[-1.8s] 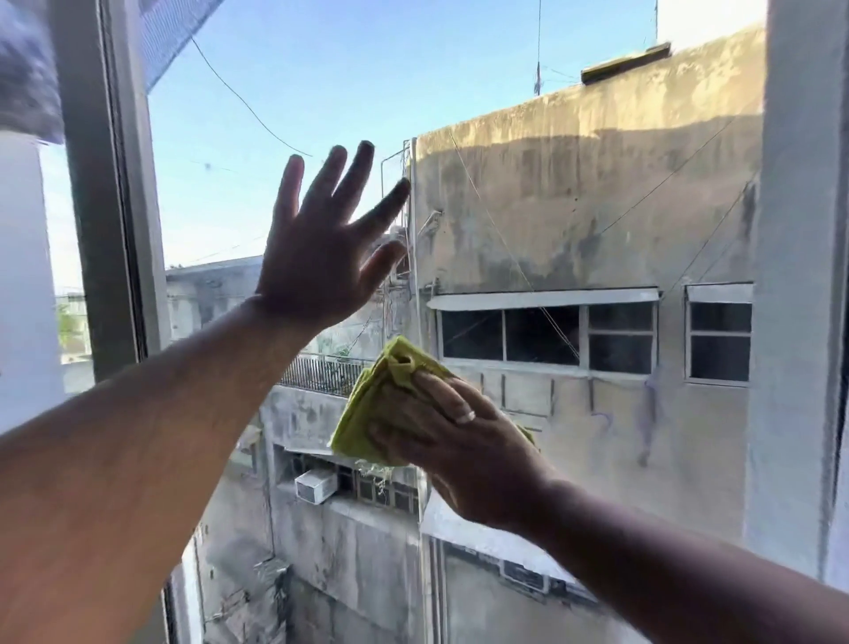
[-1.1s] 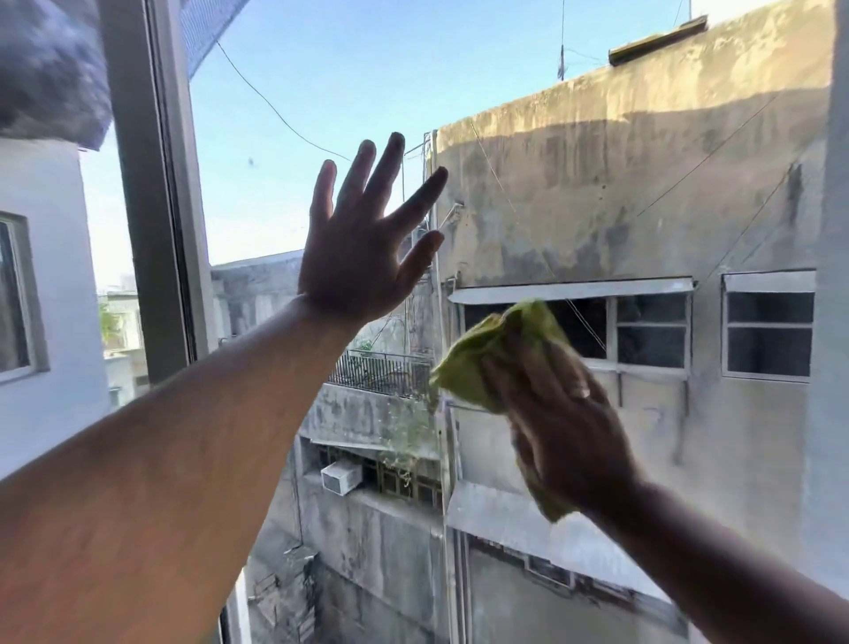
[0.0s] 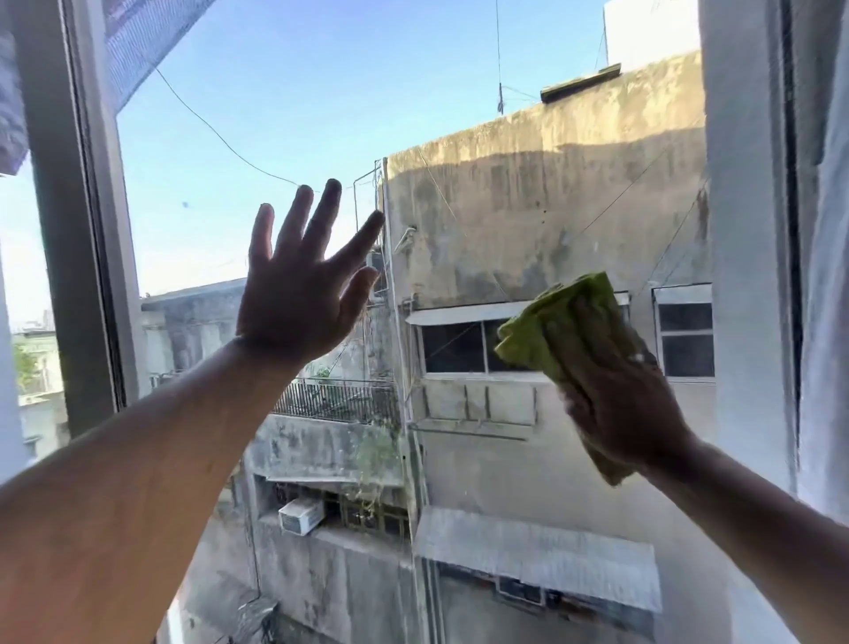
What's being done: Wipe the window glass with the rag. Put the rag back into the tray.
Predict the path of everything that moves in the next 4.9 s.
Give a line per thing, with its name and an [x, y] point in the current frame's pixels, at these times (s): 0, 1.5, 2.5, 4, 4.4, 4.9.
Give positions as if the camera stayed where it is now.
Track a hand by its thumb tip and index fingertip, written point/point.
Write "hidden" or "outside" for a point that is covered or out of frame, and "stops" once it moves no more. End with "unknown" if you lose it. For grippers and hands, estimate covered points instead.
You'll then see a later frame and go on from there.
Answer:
green rag: [568, 339] [457, 461] [674, 267] [361, 583] [395, 603] outside
left hand: [367, 268]/[366, 214] [464, 277]/[463, 211] [353, 240]/[335, 174] [338, 600]/[323, 510] [351, 579]/[341, 567] outside
right hand: [561, 370]/[556, 311] [479, 506]/[450, 463] [651, 281]/[677, 230] [402, 616]/[371, 576] [439, 615]/[461, 572] outside

